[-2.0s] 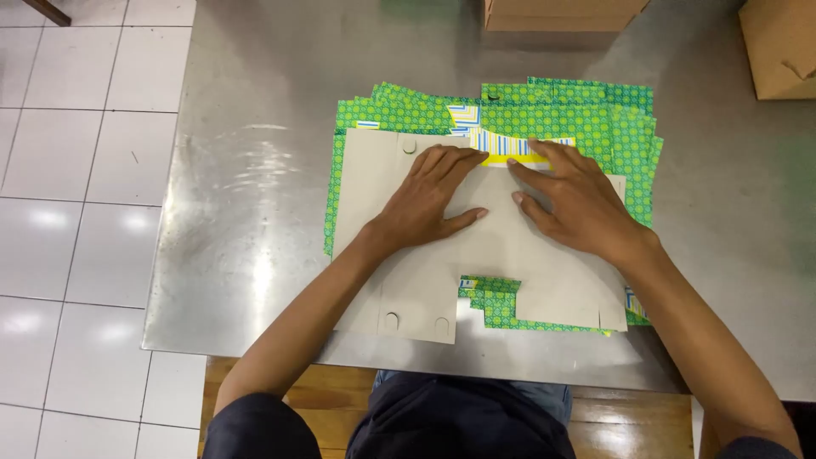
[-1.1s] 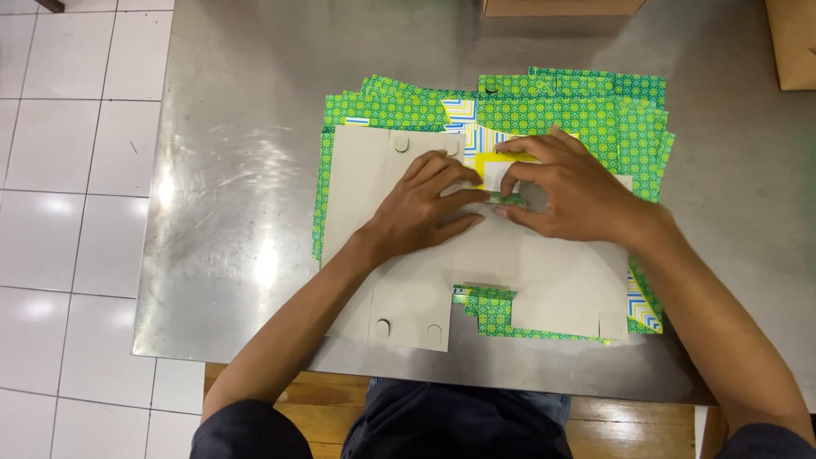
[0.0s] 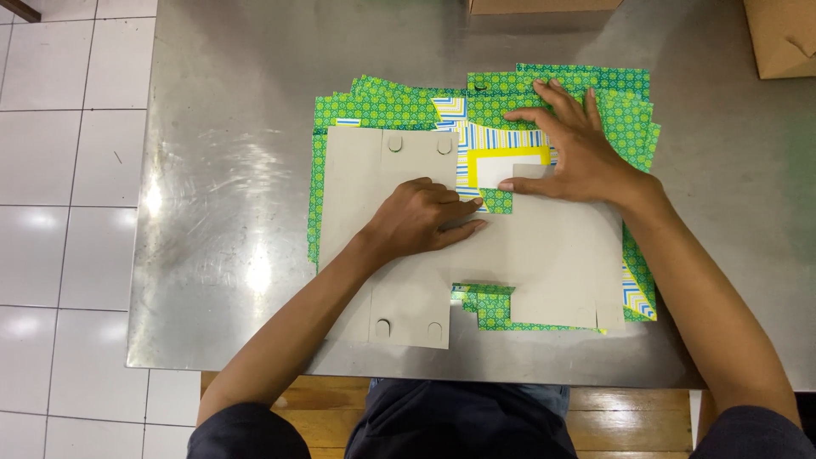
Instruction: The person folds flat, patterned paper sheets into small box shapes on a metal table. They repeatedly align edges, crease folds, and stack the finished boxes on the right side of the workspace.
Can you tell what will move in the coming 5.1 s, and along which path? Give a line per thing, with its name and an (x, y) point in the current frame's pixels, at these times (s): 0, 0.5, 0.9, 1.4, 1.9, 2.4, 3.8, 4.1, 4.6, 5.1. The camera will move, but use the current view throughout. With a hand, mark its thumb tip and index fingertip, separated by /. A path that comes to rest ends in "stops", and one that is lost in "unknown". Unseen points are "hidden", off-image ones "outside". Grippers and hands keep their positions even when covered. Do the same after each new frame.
left hand: (480, 224)/(478, 209) (478, 229)/(479, 208) (478, 229)/(479, 208) (478, 229)/(481, 210) (477, 227)/(479, 210) (478, 227)/(479, 209) (478, 225)/(479, 209) (479, 225)/(480, 208) (477, 215)/(479, 202) (479, 212)/(469, 185)
right hand: (507, 191)/(505, 118) (478, 190)/(496, 117) (458, 187)/(492, 105) (510, 196)/(504, 117) (495, 196)/(501, 109) (463, 189)/(498, 108) (472, 195)/(504, 113) (464, 191)/(504, 111) (506, 196)/(507, 119) (469, 192)/(500, 115)

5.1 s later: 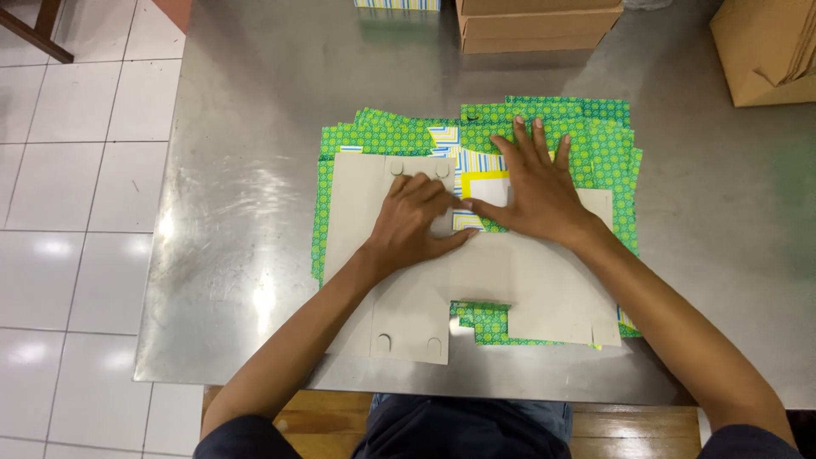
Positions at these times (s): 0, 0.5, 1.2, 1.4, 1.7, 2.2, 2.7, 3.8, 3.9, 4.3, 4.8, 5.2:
green patterned cardboard box blank with gray back: (479, 264) (476, 254) (490, 209) (483, 170) (501, 201) (485, 229) (493, 248) stops
left hand: (473, 229)/(463, 204) (462, 209)/(464, 201) (494, 159)/(469, 164) (521, 169)/(534, 177) (503, 249)/(520, 243) (468, 296)/(482, 284) (472, 302)/(483, 301) (486, 233)/(477, 167) (487, 233)/(482, 170) (488, 234)/(486, 199) (488, 234)/(483, 215) (487, 233)/(483, 213)
right hand: (464, 211)/(492, 141) (481, 326)/(459, 267) (504, 294)/(503, 275) (505, 213)/(504, 199) (532, 159)/(537, 151) (601, 112)/(567, 124) (531, 163)/(512, 134) (487, 205)/(493, 172) (492, 189)/(494, 174) (531, 187)/(525, 191) (510, 196)/(514, 141) (493, 198)/(508, 139)

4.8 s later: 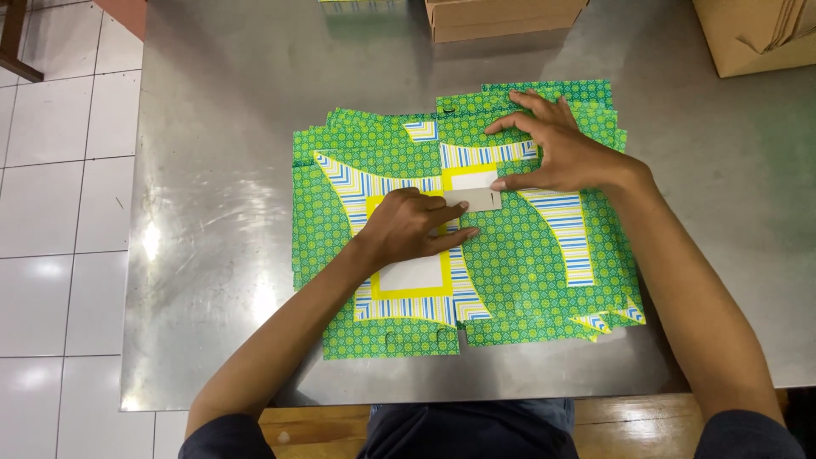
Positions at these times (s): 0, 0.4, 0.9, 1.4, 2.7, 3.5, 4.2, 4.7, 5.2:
left hand: (472, 232)/(467, 212) (472, 232)/(466, 210) (472, 231)/(467, 211) (470, 231)/(466, 213) (471, 229)/(466, 212) (469, 228)/(466, 212) (498, 301)/(480, 247) (472, 340)/(486, 272) (470, 331)/(481, 273)
right hand: (492, 192)/(492, 132) (475, 194)/(486, 131) (436, 197)/(479, 131) (468, 198)/(482, 132) (444, 196)/(481, 133) (482, 197)/(485, 131) (469, 195)/(482, 128) (455, 190)/(477, 128) (459, 184)/(476, 129)

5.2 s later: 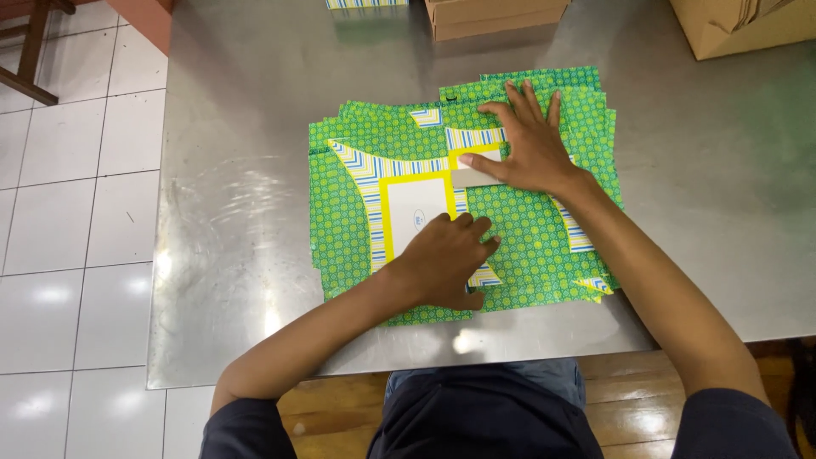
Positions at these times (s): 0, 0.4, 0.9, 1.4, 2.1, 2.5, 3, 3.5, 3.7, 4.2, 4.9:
left hand: (481, 297)/(489, 243) (473, 286)/(487, 247) (473, 283)/(483, 250) (483, 250)/(490, 221) (483, 246)/(493, 174) (481, 235)/(496, 178) stops
right hand: (465, 160)/(478, 112) (479, 155)/(478, 112) (486, 148)/(479, 111) (511, 172)/(497, 119) (512, 249)/(498, 119) (481, 252)/(492, 120) (464, 257)/(464, 138) (502, 248)/(472, 142) (504, 244)/(476, 137) (462, 261)/(475, 134) (496, 252)/(473, 138)

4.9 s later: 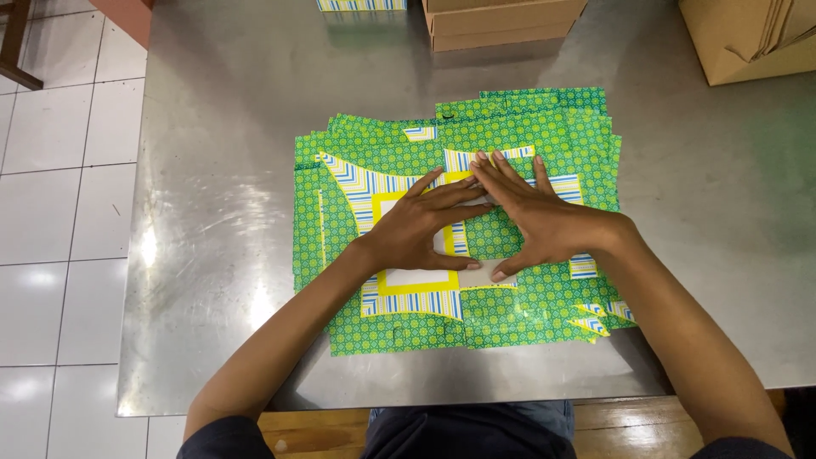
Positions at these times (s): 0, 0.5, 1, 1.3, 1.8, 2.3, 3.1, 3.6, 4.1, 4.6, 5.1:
green patterned cardboard box blank with gray back: (471, 237) (471, 237) (471, 237) (471, 238) (471, 237) (473, 237) (469, 237) (454, 260) (498, 217) (508, 275) (500, 246)
left hand: (478, 269)/(494, 203) (478, 269)/(494, 201) (477, 268)/(488, 211) (477, 268)/(491, 210) (480, 269)/(493, 207) (465, 222)/(470, 169) (478, 213)/(493, 203) (449, 230)/(460, 211) (518, 301)/(556, 293) (462, 338)/(469, 345) (484, 294)/(492, 291)
right hand: (490, 285)/(471, 163) (480, 284)/(470, 163) (449, 288)/(462, 167) (469, 289)/(467, 171) (492, 278)/(476, 169) (500, 280)/(497, 208) (462, 300)/(463, 280) (490, 361)/(461, 362) (490, 268)/(467, 255) (559, 175)/(513, 180) (515, 215)/(505, 213)

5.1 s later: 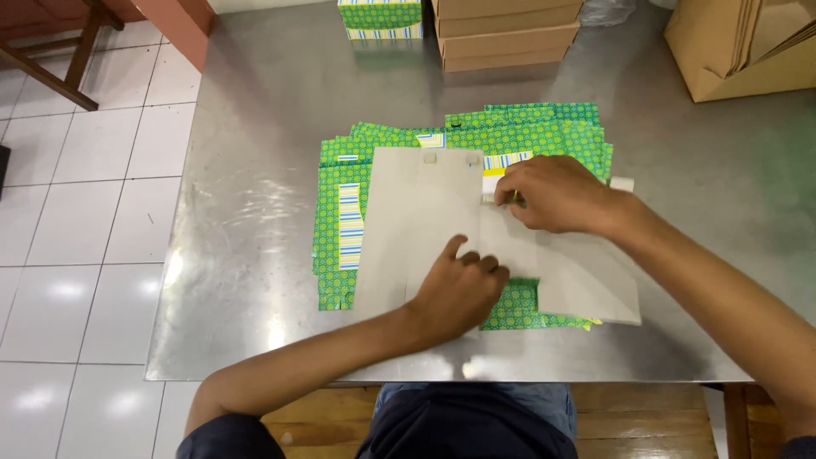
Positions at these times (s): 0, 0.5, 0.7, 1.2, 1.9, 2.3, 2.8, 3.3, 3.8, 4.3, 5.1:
green patterned cardboard box blank with gray back: (501, 238) (522, 215) (533, 210) (531, 210) (526, 203) stops
left hand: (486, 283)/(494, 281) (515, 276)/(518, 252) (487, 310)/(495, 235) (479, 303)/(484, 238) (466, 261)/(472, 254) (452, 247)/(460, 242) (453, 239)/(450, 189) (455, 238)/(466, 214) (455, 240)/(470, 211) (455, 241)/(478, 219) (464, 249)/(480, 218)
right hand: (515, 210)/(507, 209) (539, 167)/(535, 172) (556, 163)/(547, 169) (519, 195)/(508, 170) (518, 199)/(508, 178) (519, 199)/(508, 177) (519, 199)/(511, 162) (526, 195)/(513, 156) (486, 240)/(484, 184) (496, 240)/(496, 180) (456, 243)/(467, 167)

